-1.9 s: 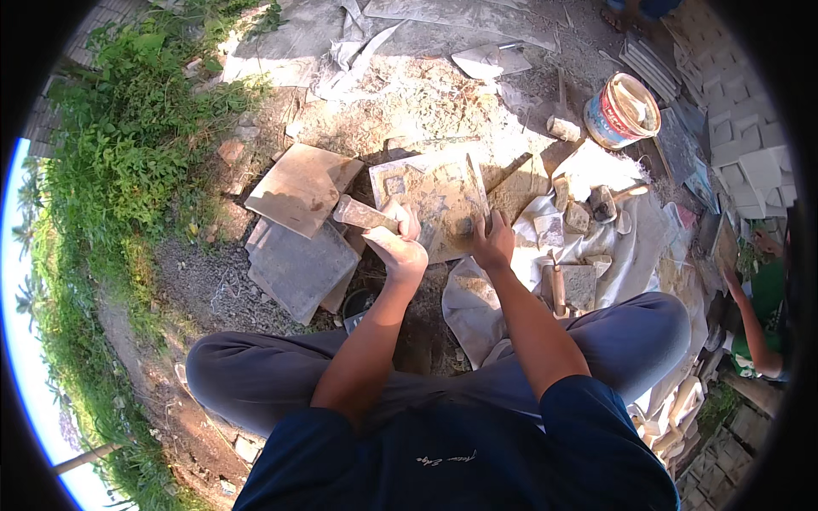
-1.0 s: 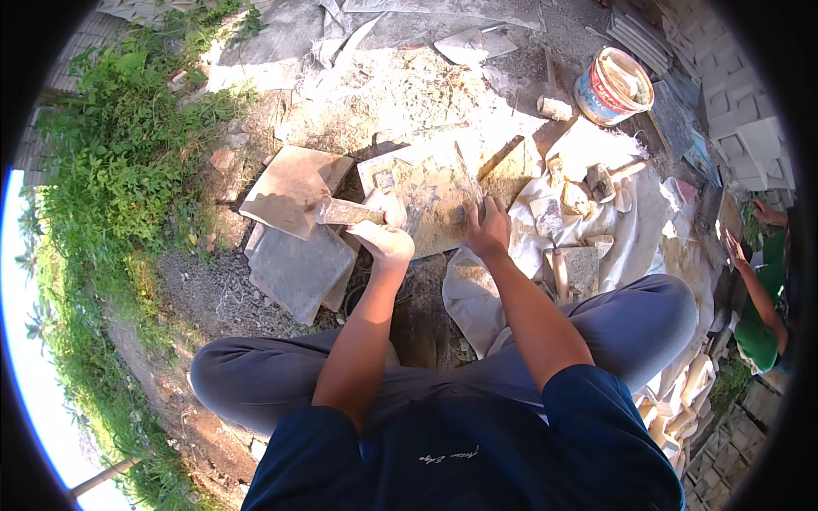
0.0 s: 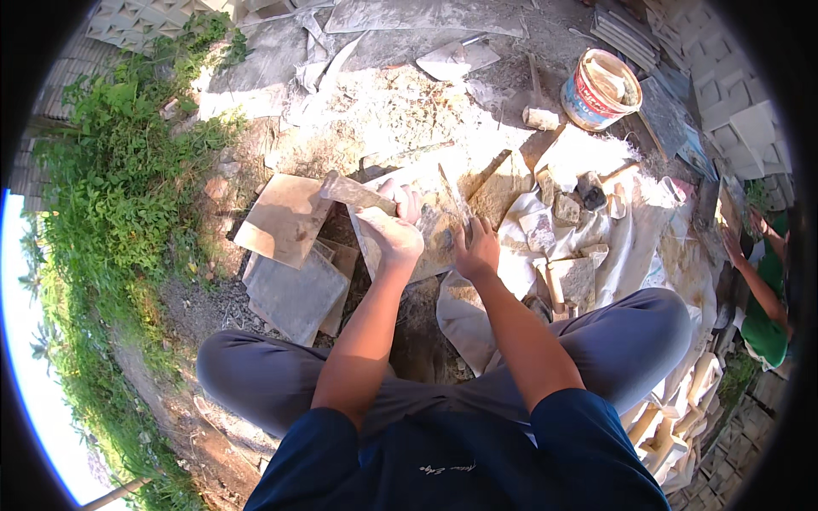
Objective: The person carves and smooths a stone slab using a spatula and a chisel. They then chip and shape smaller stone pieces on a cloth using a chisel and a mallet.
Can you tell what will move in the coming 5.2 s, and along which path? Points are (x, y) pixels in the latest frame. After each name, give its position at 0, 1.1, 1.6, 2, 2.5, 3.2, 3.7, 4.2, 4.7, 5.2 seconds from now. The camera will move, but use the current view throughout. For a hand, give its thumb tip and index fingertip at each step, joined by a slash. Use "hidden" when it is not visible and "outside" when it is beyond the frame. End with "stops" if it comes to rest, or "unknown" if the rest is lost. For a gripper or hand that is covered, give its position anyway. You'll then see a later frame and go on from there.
wide-bladed steel chisel: (387, 204) (407, 200) (393, 206) (364, 145) (387, 160) (394, 154) (375, 152) (367, 163) (356, 169) (345, 150)
left hand: (343, 214)/(398, 211) (368, 205)/(412, 209) (348, 215)/(400, 212) (328, 134)/(367, 137) (341, 153)/(394, 173) (354, 141)/(393, 165) (328, 145)/(377, 163) (324, 156)/(371, 171) (307, 172)/(358, 176) (305, 136)/(347, 140)

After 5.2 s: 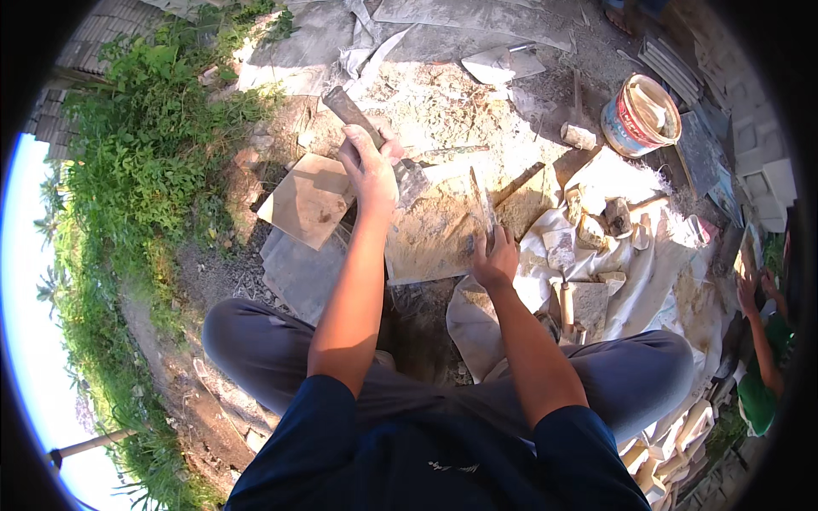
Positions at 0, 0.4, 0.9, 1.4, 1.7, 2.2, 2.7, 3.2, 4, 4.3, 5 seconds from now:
wide-bladed steel chisel: (378, 142) (365, 179) (352, 185) (354, 193) (338, 190) (353, 214) (355, 203) (353, 200) (356, 204) (356, 200) (344, 202)
left hand: (340, 123)/(381, 132) (332, 157)/(364, 168) (328, 162)/(358, 184) (312, 168)/(348, 191) (287, 168)/(336, 176) (285, 224)/(360, 221) (280, 204)/(346, 203) (337, 183)/(364, 202) (337, 167)/(357, 180) (350, 169)/(354, 190) (289, 184)/(326, 191)
right hand: (481, 236)/(494, 230) (481, 235)/(493, 231) (481, 241)/(492, 234) (486, 235)/(499, 227) (486, 235)/(497, 232) (483, 234)/(492, 233) (486, 234)/(497, 229) (487, 233)/(498, 230) (487, 232)/(502, 226) (485, 223)/(500, 221) (503, 214)/(499, 216)

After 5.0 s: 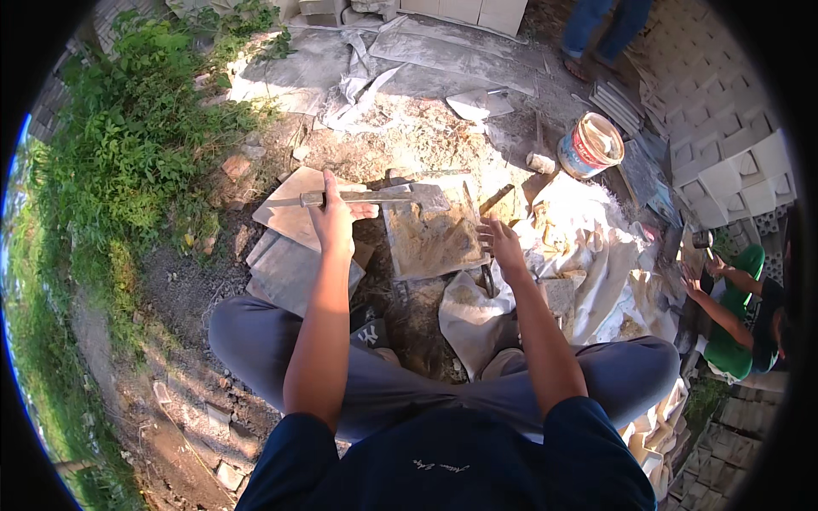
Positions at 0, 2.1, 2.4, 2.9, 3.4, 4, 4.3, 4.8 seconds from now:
wide-bladed steel chisel: (368, 197) (553, 259) (553, 234) stops
wooden-handled rubber mallet: (539, 152) (539, 152) (539, 152) (543, 154) (545, 151) (534, 186) (514, 185) (463, 221)
left hand: (325, 171)/(350, 186) (461, 210)/(454, 220) (443, 210)/(437, 196) (419, 222)/(413, 195) (409, 217)/(402, 193) (460, 246)/(464, 244) (469, 258)/(463, 256) (337, 226)/(367, 227)
right hand: (493, 217)/(485, 222) (586, 287)/(582, 291) (569, 250)/(585, 246) (528, 179)/(537, 155) (534, 161)/(533, 158) (572, 135)/(547, 150) (555, 179)/(524, 183) (480, 245)/(481, 241)

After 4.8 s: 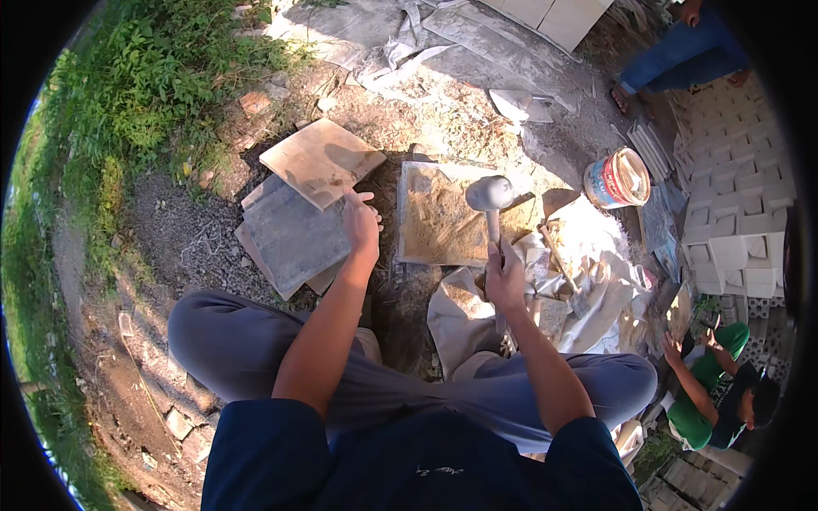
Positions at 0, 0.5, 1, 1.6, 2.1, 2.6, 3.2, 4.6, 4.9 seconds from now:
wide-bladed steel chisel: (560, 257) (560, 257) (560, 257) (560, 257) (560, 257) (560, 257) (560, 257) (560, 257) (567, 281)
wooden-handled rubber mallet: (492, 217) (456, 231) (474, 193) (443, 211) (444, 190) (470, 211) (492, 208) (583, 263) (544, 220)
square carved stone slab: (449, 213) (449, 213) (449, 213) (449, 213) (449, 213) (449, 213) (449, 213) (473, 210) (473, 209)
left hand: (355, 186)/(385, 195) (368, 199)/(393, 211) (376, 200)/(410, 215) (375, 204)/(402, 217) (373, 201)/(401, 213) (383, 200)/(410, 214) (386, 200)/(399, 210) (454, 241)/(459, 218) (452, 239)/(455, 213)
right hand: (499, 246)/(501, 242) (472, 255)/(472, 239) (473, 233)/(476, 218) (457, 239)/(458, 216) (468, 226)/(472, 206) (485, 242)/(489, 225) (498, 240)/(507, 223) (559, 278)/(566, 271) (561, 286)/(568, 272)

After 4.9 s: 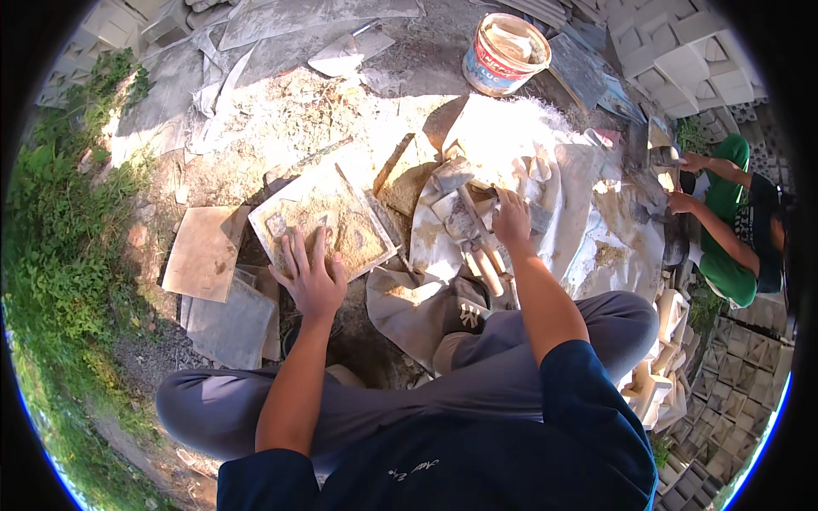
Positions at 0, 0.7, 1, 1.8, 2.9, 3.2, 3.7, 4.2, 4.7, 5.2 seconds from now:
wide-bladed steel chisel: (505, 202) (573, 162) (394, 168) (306, 161) (268, 170) (286, 169) (314, 174) (308, 181) (290, 230) (267, 286)
square carved stone slab: (323, 226) (303, 242) (310, 236) (303, 235) (296, 238) (295, 238) (301, 238) stops
left hand: (337, 256)/(323, 230) (287, 236)/(259, 235) (280, 231)/(280, 240) (280, 234)/(289, 252) (280, 232)/(292, 251) (280, 233)/(291, 250) (281, 235)/(290, 251) (279, 231)/(290, 247) stops
right hand: (502, 209)/(503, 189) (587, 129)/(577, 148) (392, 126)/(408, 172) (283, 171)/(307, 191) (245, 179)/(272, 196) (261, 173)/(286, 193) (299, 165)/(321, 193) (344, 130)/(332, 165) (337, 207)/(325, 230) (313, 278)/(321, 279)

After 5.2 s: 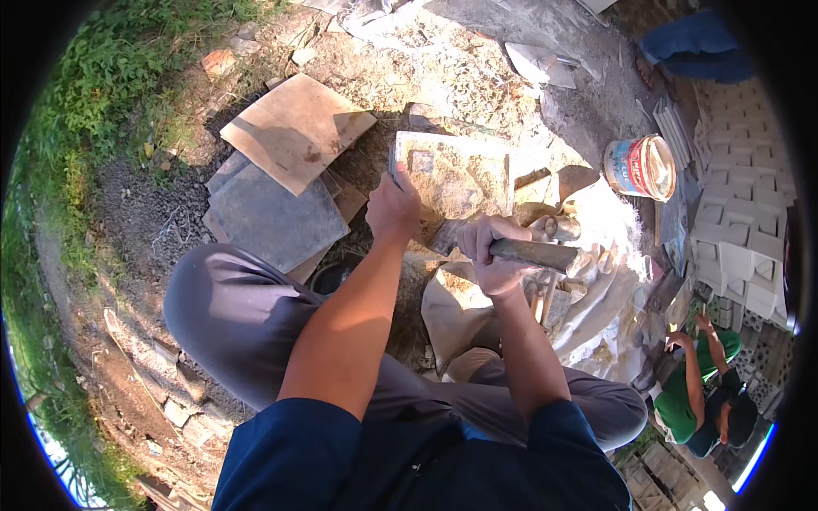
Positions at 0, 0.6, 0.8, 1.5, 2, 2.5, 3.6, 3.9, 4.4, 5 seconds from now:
wide-bladed steel chisel: (492, 245) (500, 221) (489, 211) (498, 172) (479, 192) (458, 178) (431, 183) (459, 225) (458, 256) (496, 221)
left hand: (403, 165)/(396, 184) (395, 170)/(400, 178) (394, 171)/(399, 178) (385, 178)/(396, 166) (381, 183)/(407, 164) (385, 183)/(410, 161) (386, 180)/(408, 159) (385, 189)/(407, 172) (378, 198)/(403, 179) (383, 193)/(405, 179)
right hand: (560, 275)/(497, 259) (542, 226)/(507, 241) (534, 205)/(501, 228) (562, 176)/(484, 187) (513, 204)/(462, 200) (485, 187)/(453, 193) (428, 188)/(432, 199) (552, 255)/(469, 209) (517, 297)/(461, 243) (601, 216)/(528, 187)

